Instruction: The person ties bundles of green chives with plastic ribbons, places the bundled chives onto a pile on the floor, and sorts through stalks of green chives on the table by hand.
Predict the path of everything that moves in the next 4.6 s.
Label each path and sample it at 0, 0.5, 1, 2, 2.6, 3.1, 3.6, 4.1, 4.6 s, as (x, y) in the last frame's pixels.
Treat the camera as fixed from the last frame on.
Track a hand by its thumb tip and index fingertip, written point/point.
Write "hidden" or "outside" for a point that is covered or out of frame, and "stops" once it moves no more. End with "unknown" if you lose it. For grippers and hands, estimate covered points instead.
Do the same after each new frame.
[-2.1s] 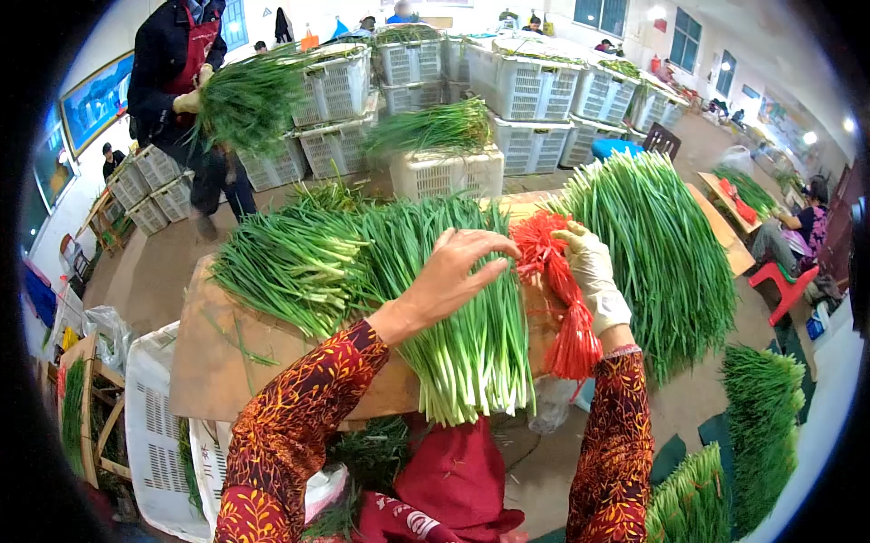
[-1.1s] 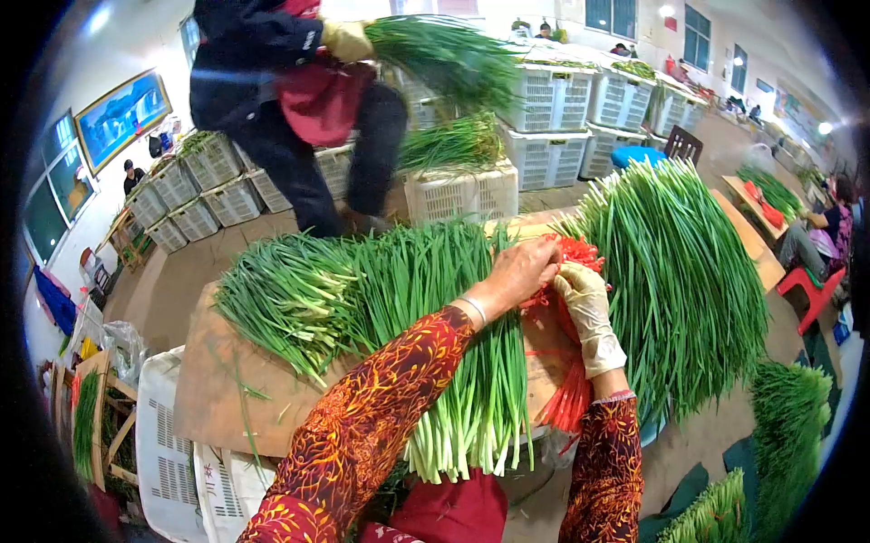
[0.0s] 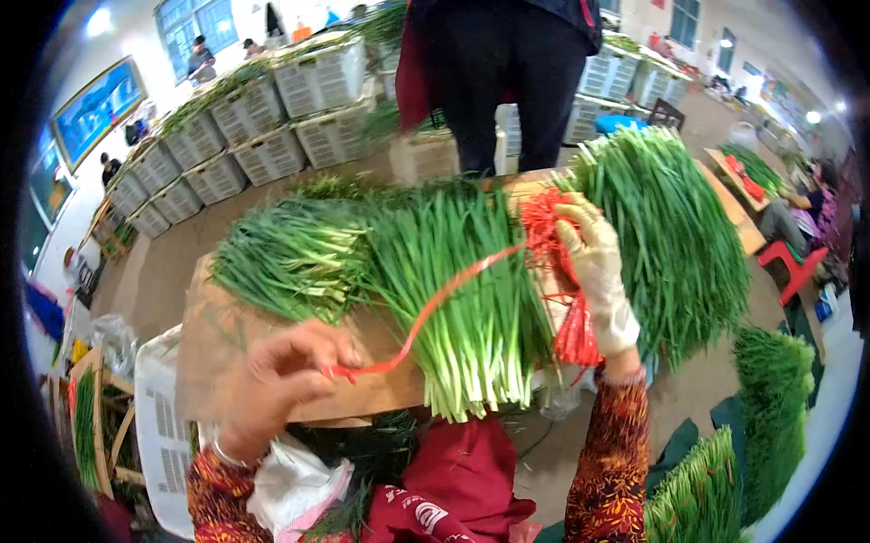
bundle of green chives: (455, 299) (455, 299) (455, 299) (455, 299) (455, 299) (455, 299) (443, 305) (424, 343) (427, 343)
single red plastic ribbon: (432, 301) (469, 425) (448, 442) (423, 470) (431, 488) hidden hidden hidden (330, 386)
left hand: (337, 387)/(328, 377) (400, 499)/(404, 488) (351, 512)/(350, 507) (339, 534)/(343, 530) (346, 499)/(343, 499) (380, 355)/(390, 354) (392, 338)/(405, 334) (351, 374)/(359, 373) (315, 384)/(326, 384)
right hand: (562, 227)/(565, 209) (405, 501)/(410, 487) (382, 516)/(378, 504) (362, 537)/(359, 525) (479, 479)/(478, 464) (507, 290)/(515, 280) (454, 323)/(473, 305) (469, 357)/(492, 344) (522, 356)/(519, 360)

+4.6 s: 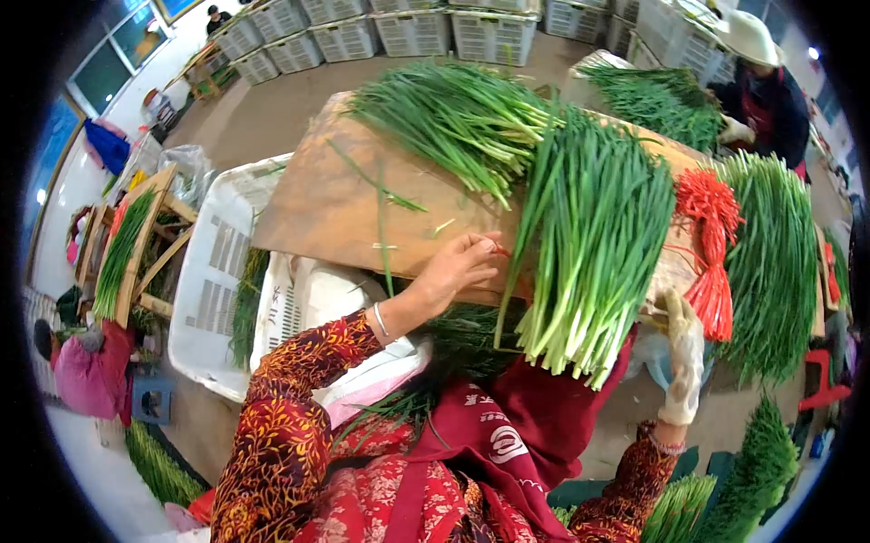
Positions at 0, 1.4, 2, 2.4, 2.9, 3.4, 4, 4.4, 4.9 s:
bundle of green chives: (590, 247) (590, 247) (590, 247) (590, 247) (590, 247) (590, 247) (590, 247) (601, 246) (587, 213)
single red plastic ribbon: (500, 250) (488, 271) (467, 348) hidden hidden hidden hidden (662, 299) hidden
loose green chive stalk: (511, 282) (635, 143) hidden hidden hidden hidden hidden hidden hidden
left hand: (487, 242)/(493, 248) (451, 267)/(467, 269) (457, 361)/(458, 364) (564, 328)/(562, 328) (541, 320)/(549, 320) (495, 307)/(505, 315) (511, 227)/(515, 237) (552, 220)/(559, 225) (588, 215)/(550, 185)
right hand: (673, 295)/(659, 300) (766, 227)/(747, 201) (655, 345)/(642, 327) (594, 348)/(590, 332) (612, 345)/(612, 329) (648, 323)/(643, 323) (655, 304)/(650, 312) (676, 289)/(668, 302) (602, 223)/(601, 248)

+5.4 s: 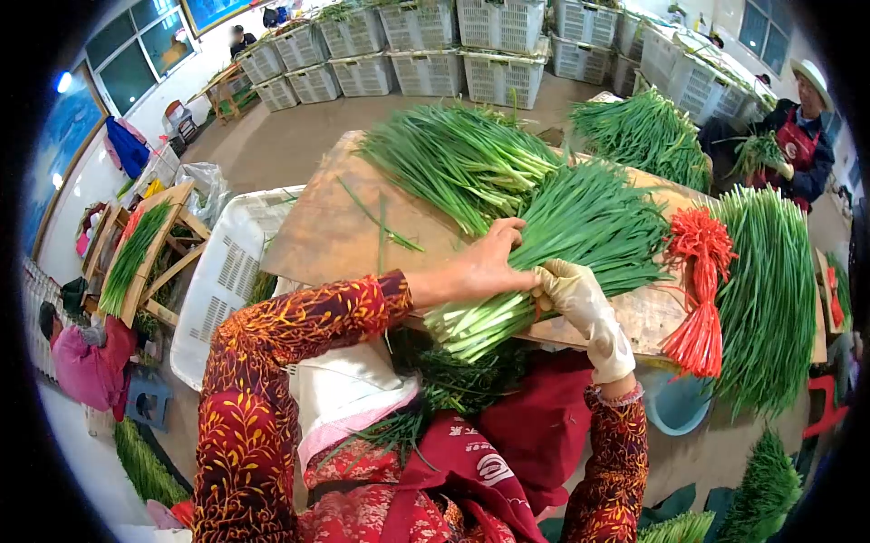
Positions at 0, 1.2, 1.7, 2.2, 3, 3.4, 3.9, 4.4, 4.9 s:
single red plastic ribbon: hidden hidden hidden (519, 287) (550, 303) (514, 271) (504, 261) (498, 236) (489, 224)
left hand: (533, 277)/(523, 238) (525, 248)/(515, 239) (512, 308)/(516, 239) (510, 317)/(504, 248) (515, 315)/(488, 241) (531, 306)/(509, 274) (530, 296)/(490, 244) (520, 287)/(498, 243) (529, 297)/(490, 242)
right hand: (533, 268)/(528, 283) (540, 261)/(534, 279) (549, 249)/(546, 274) (510, 200)/(512, 226) (620, 255)/(605, 282) (457, 217)/(471, 237) (615, 208)/(603, 201) (498, 265)/(507, 254) (491, 229)/(501, 232)

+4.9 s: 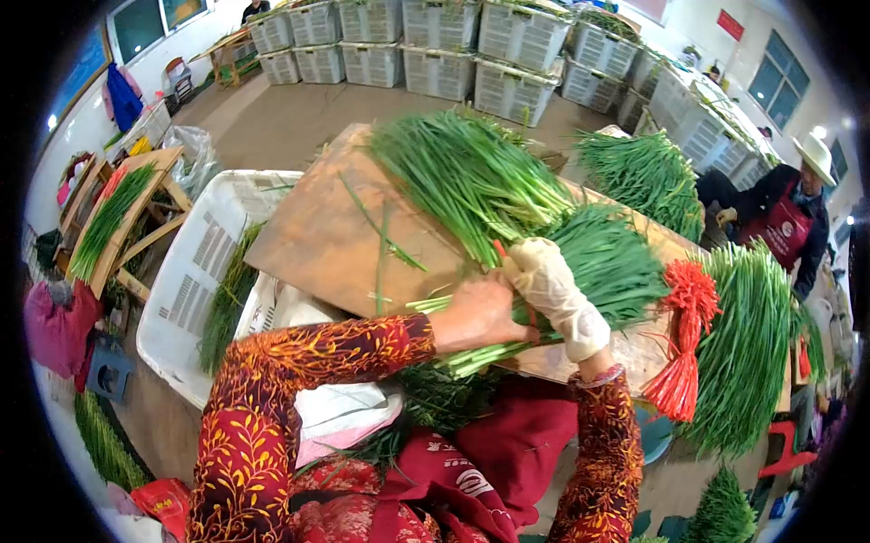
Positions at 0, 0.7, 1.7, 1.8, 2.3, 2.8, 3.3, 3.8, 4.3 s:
bundle of green chives: (564, 285) (535, 289) (522, 289) (522, 287) (521, 286) (519, 284) (519, 286) (520, 286) (539, 289)
single red plastic ribbon: (506, 258) (515, 274) (507, 273) (507, 272) (504, 273) (504, 271) (504, 271) (509, 274) (539, 330)
left hand: (537, 338)/(501, 274) (495, 251)/(510, 259) (500, 272)/(499, 259) (500, 271)/(499, 258) (499, 278)/(501, 259) (498, 274)/(497, 256) (500, 274)/(497, 252) (497, 270)/(504, 265) (503, 276)/(503, 268)
right hand: (507, 264)/(516, 267) (521, 285)/(530, 290) (514, 284)/(523, 289) (513, 283)/(522, 288) (510, 281)/(521, 285) (511, 279)/(521, 284) (510, 278)/(520, 284) (508, 277)/(518, 283) (518, 275)/(520, 264)

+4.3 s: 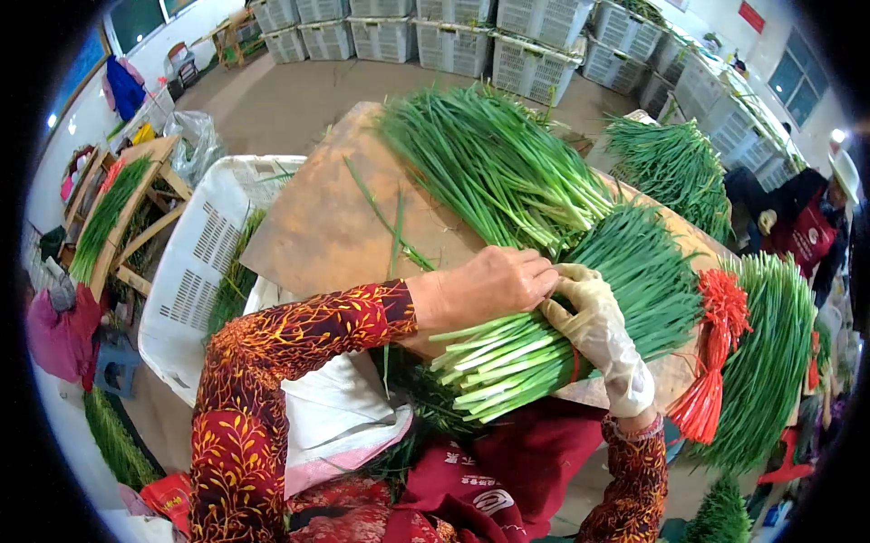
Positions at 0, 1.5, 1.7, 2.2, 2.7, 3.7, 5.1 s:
bundle of green chives: (578, 312) (598, 318) (600, 315) (598, 313) (597, 317) (593, 318) (608, 381)
single red plastic ribbon: (575, 361) (574, 346) (578, 349) (560, 311) (570, 351) (561, 338) (584, 420)
left hand: (538, 297)/(538, 288) (551, 310)/(551, 300) (554, 303)/(560, 291) (555, 297)/(553, 286) (557, 313)/(568, 300) (550, 365)/(547, 283) (589, 446)/(583, 416)
right hand: (554, 294)/(557, 281) (587, 324)/(579, 315) (577, 294)/(570, 276) (562, 342)/(558, 308) (563, 314)/(572, 304) (602, 349)/(611, 338) (605, 452)/(578, 423)

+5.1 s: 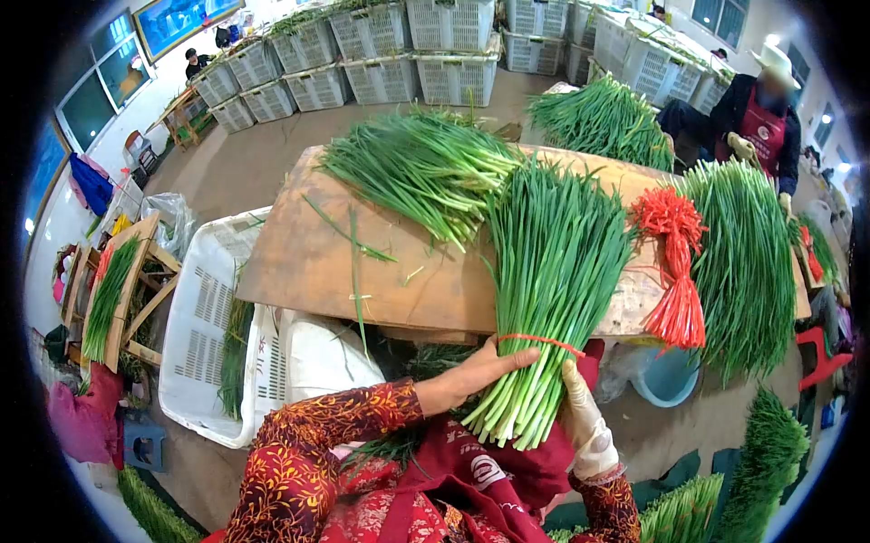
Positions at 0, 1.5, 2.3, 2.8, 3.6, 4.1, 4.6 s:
bundle of green chives: (546, 299) (671, 145) (709, 124) (655, 119) (574, 130) (600, 125) (394, 253)
single red plastic ribbon: (538, 339) (605, 280) (625, 253) (589, 243) (504, 302) (517, 295) (520, 270)
left hand: (539, 353)/(541, 339) (623, 244)/(622, 185) (735, 112)/(703, 22) (679, 2)/outside (587, 79)/(557, 21) (591, 98)/(561, 45) (249, 220)/(257, 203)
right hand: (569, 363)/(543, 351) (634, 264)/(651, 217) (767, 110)/(753, 79) (744, 46)/(716, 30) (644, 90)/(634, 74) (655, 106)/(638, 86) (331, 220)/(342, 207)

